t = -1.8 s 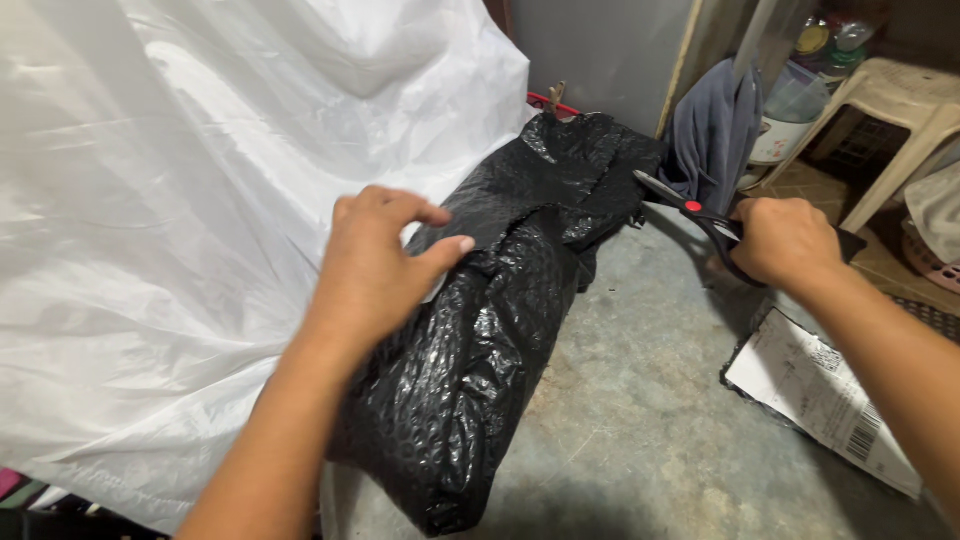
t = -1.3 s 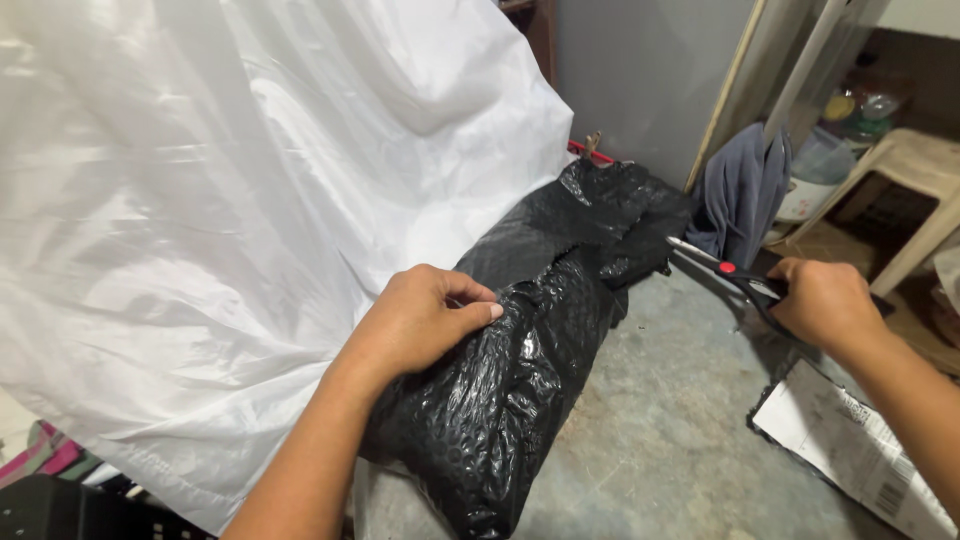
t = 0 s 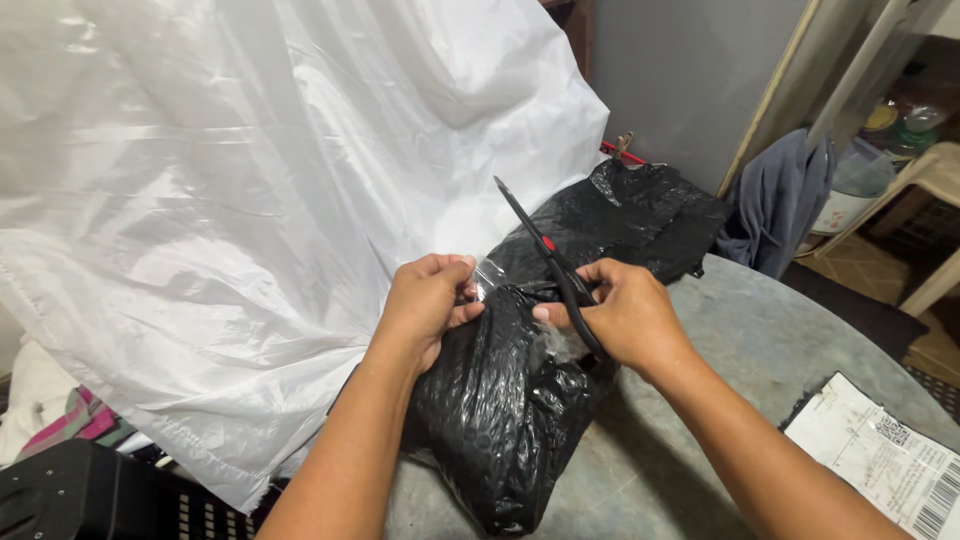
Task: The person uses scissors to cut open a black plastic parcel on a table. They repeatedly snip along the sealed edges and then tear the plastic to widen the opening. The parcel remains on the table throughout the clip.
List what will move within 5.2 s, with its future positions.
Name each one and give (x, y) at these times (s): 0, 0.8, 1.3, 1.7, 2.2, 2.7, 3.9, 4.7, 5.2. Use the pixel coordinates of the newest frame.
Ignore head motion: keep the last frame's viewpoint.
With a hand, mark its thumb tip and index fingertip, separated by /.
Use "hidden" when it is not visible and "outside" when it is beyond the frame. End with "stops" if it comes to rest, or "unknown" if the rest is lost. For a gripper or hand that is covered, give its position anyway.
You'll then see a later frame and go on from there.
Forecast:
black scissors with red pivot: (547, 246) (712, 222) (775, 239) (769, 255) (802, 254) (792, 251) (539, 235) (540, 238) (558, 265)
crumpled wad of clear tape: (487, 276) (696, 302) (757, 319) (755, 327) (778, 332) hidden (734, 315) stops
small strip of clear tape: hidden (496, 287) (496, 287) (496, 287) (496, 287) (496, 287) (515, 292) (484, 269) (437, 247)
left hand: (474, 263)/(479, 271) (709, 334)/(699, 262) (745, 336)/(719, 297) (728, 340)/(728, 323) (773, 354)/(759, 306) (768, 342)/(755, 305) (510, 291)/(510, 294) (500, 268)/(468, 231) (465, 242)/(458, 219)
right hand: (543, 315)/(573, 294) (727, 299)/(716, 265) (778, 311)/(790, 286) (779, 310)/(786, 293) (798, 305)/(801, 287) (785, 301)/(789, 280) (549, 312)/(563, 276) (547, 315)/(562, 287) (607, 336)/(598, 269)

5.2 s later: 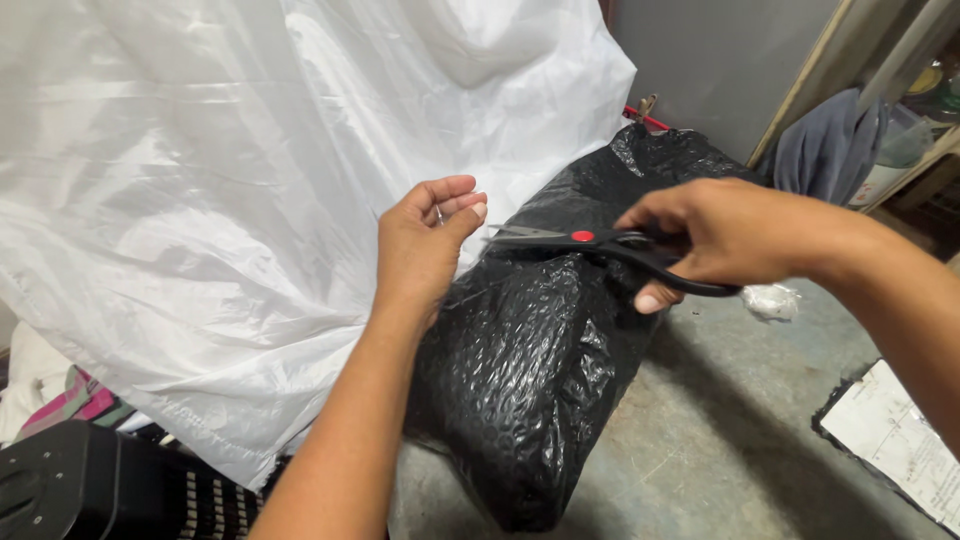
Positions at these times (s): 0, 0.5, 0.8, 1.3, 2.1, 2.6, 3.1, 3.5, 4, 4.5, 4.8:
black scissors with red pivot: (582, 237) (558, 231) (649, 165) (742, 123) (814, 135) (745, 234) (795, 208) (782, 205) (846, 173) (787, 157) (593, 174)
black plastic parcel: (552, 307) (552, 307) (552, 307) (552, 307) (552, 307) (552, 307) (552, 307) (552, 307) (552, 307) (576, 295) (568, 305)
crumpled wad of clear tape: (770, 301) (770, 301) (770, 301) (770, 301) (770, 301) (773, 290) (775, 281) (767, 281) (814, 307) stops
small strip of clear tape: (450, 216) (510, 223) (547, 227) (688, 231) (777, 242) hidden hidden hidden hidden hidden hidden
left hand: (481, 211)/(473, 185) (496, 193)/(490, 165) (560, 207)/(547, 174) (702, 255)/(695, 206) (770, 250)/(784, 212) (759, 289)/(774, 263) (761, 321)/(783, 297) (760, 342)/(788, 298) (672, 251)/(655, 222) (642, 354)/(618, 282) (631, 341)/(610, 304)
right hand: (635, 315)/(625, 241) (626, 278)/(603, 204) (645, 217)/(654, 212) (713, 214)/(719, 189) (802, 244)/(792, 197) (803, 290)/(799, 242) (816, 279)/(804, 233) (808, 276)/(802, 240) (856, 255)/(853, 229) (771, 235)/(782, 215) (604, 252)/(613, 219)

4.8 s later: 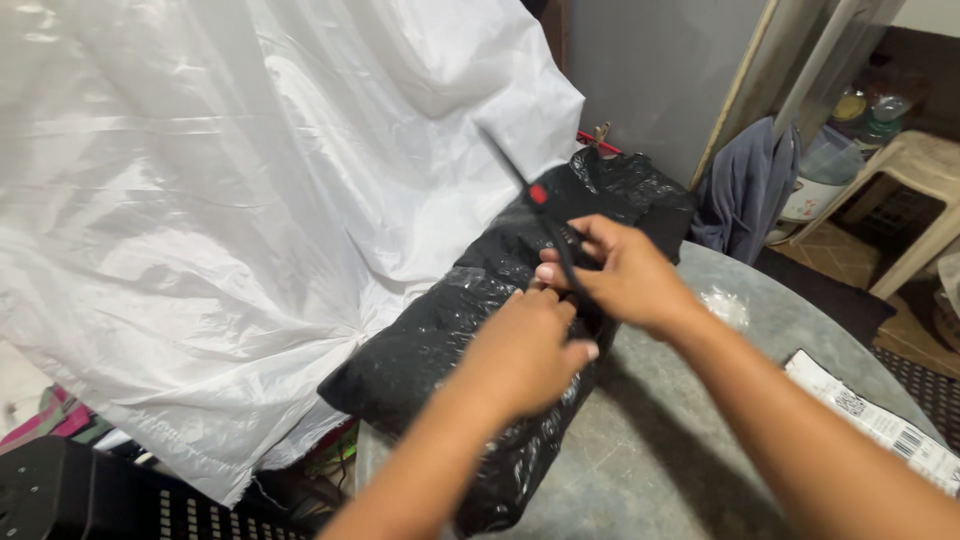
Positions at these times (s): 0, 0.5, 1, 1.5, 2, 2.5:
black scissors with red pivot: (537, 195) (538, 211) (544, 217) (563, 211) (612, 190) (599, 205)
black plastic parcel: (522, 315) (532, 320) (531, 319) (529, 319) (535, 296) (521, 300)
left hand: (577, 345)/(559, 313) (443, 253)/(447, 258) (487, 292)/(444, 318) (496, 318)/(491, 297) (515, 311)/(505, 220) (507, 216)/(501, 218)
right hand: (549, 264)/(558, 235) (543, 284)/(560, 253) (547, 292)/(562, 262) (557, 286)/(594, 251) (605, 264)/(628, 234) (600, 280)/(622, 244)

